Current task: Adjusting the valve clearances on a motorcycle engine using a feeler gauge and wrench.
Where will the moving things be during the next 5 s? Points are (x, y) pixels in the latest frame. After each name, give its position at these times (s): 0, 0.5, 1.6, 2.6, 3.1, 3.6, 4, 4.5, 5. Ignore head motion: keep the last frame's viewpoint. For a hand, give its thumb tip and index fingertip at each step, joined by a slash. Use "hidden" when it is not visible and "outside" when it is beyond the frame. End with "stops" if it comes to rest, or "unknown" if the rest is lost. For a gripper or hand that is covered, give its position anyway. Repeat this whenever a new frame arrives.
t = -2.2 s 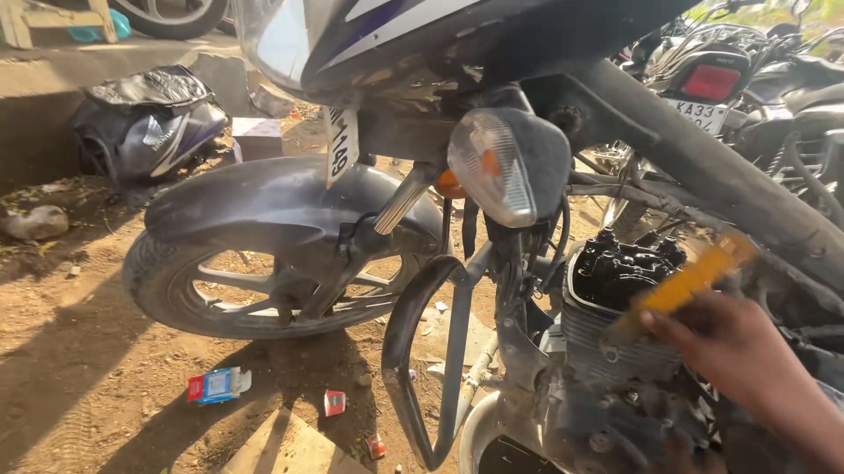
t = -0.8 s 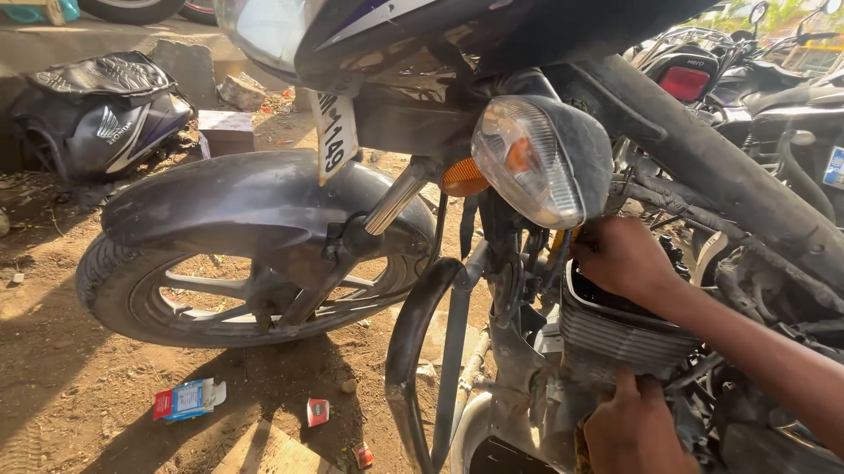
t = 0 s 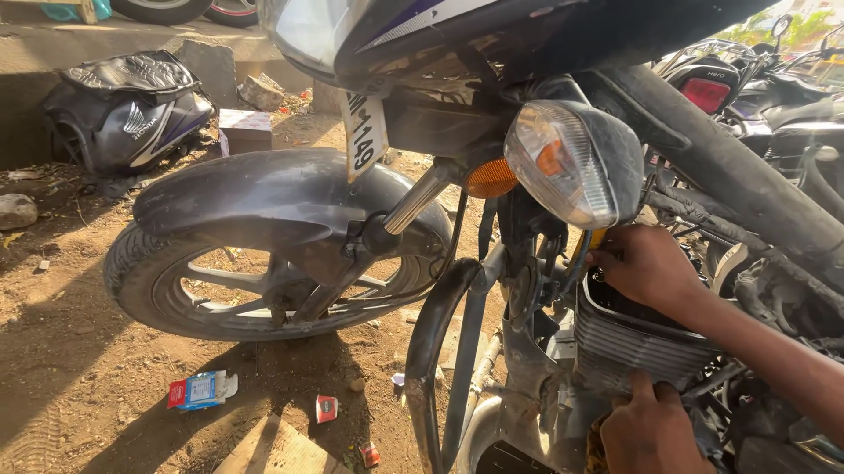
yellow hacksaw blade: (596, 240) (597, 245) (603, 247) (595, 249) (621, 256) (766, 345) (722, 442) (701, 372) (590, 310)
dirty dark rag: (596, 445) (593, 443) (587, 438) (585, 438) (581, 437) (594, 412) (606, 388) hidden hidden
left hand: (696, 456)/(652, 400) (694, 454)/(652, 399) (687, 455)/(648, 404) (689, 453)/(649, 401) (674, 434)/(648, 400) (698, 453)/(659, 411) (567, 347)/(574, 344) outside/(628, 443) (622, 468)/(595, 417)
right hand: (592, 259)/(599, 255) (594, 264)/(597, 257) (595, 273)/(593, 262) (595, 273)/(597, 266) (616, 290)/(620, 280) (730, 351)/(720, 350) (684, 459)/(684, 439) (649, 359)/(631, 328) (597, 334)/(570, 290)

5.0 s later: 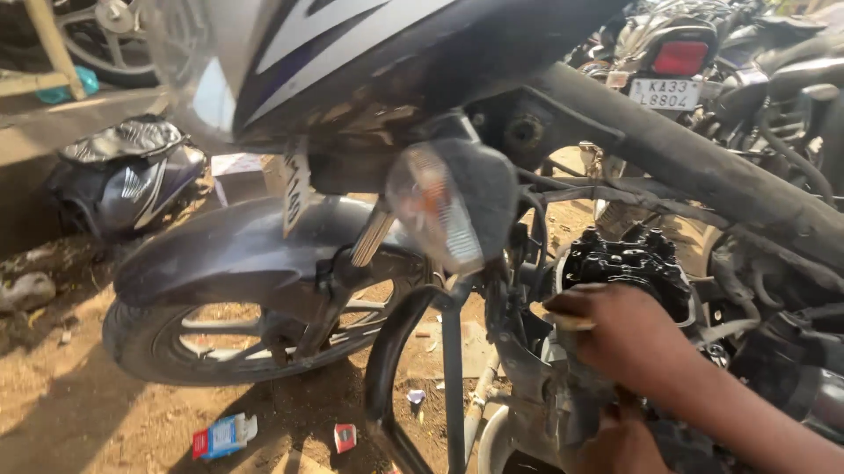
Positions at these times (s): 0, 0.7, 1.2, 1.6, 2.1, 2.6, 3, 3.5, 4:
yellow hacksaw blade: (564, 319) (595, 323) (601, 311) (592, 313) (602, 282) (587, 258) (766, 364) (740, 464) (736, 437)
dirty dark rag: hidden hidden hidden hidden hidden hidden hidden (564, 432) (661, 410)
left hand: (639, 464)/(606, 416) (524, 368)/(507, 350) (498, 329)/(477, 270) (488, 310)/(471, 282) (473, 299)/(433, 282) (462, 299)/(442, 288) (464, 285)/(447, 275) (587, 305)/(558, 355) (703, 427)/(645, 391)
right hand: (574, 342)/(543, 303) (595, 344)/(559, 303) (587, 312)/(569, 291) (586, 314)/(561, 292) (584, 291)/(571, 282) (585, 279)/(572, 267) (699, 368)/(698, 358) (676, 458)/(652, 430) (696, 438)/(669, 429)

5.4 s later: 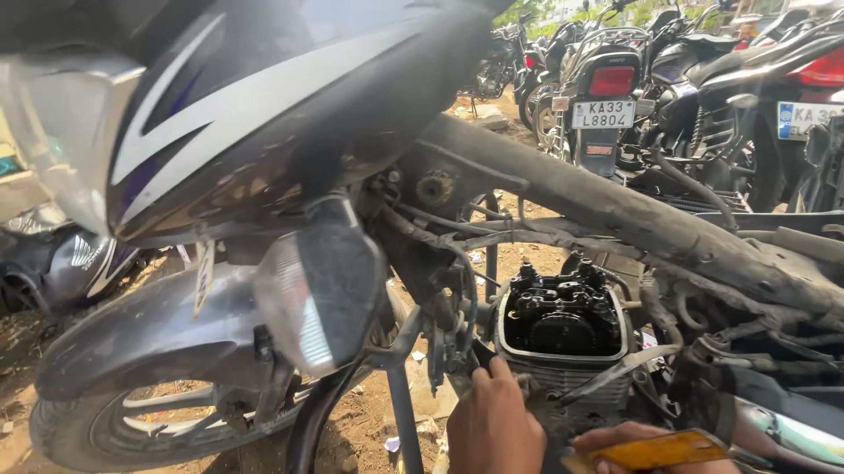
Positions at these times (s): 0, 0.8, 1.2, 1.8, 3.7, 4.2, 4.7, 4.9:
yellow hacksaw blade: (646, 453) hidden hidden hidden hidden (508, 250) hidden hidden
left hand: (517, 415)/(500, 383) (516, 395)/(477, 342) (520, 392)/(475, 342) (507, 356)/(473, 330) (519, 368)/(473, 324) stops
right hand: (600, 467)/(585, 455) (531, 302)/(504, 280) (528, 294)/(510, 265) (537, 290)/(522, 270) (553, 260)/(548, 244) (506, 275)/(502, 266) (515, 234)/(516, 220) (526, 249)/(524, 233)

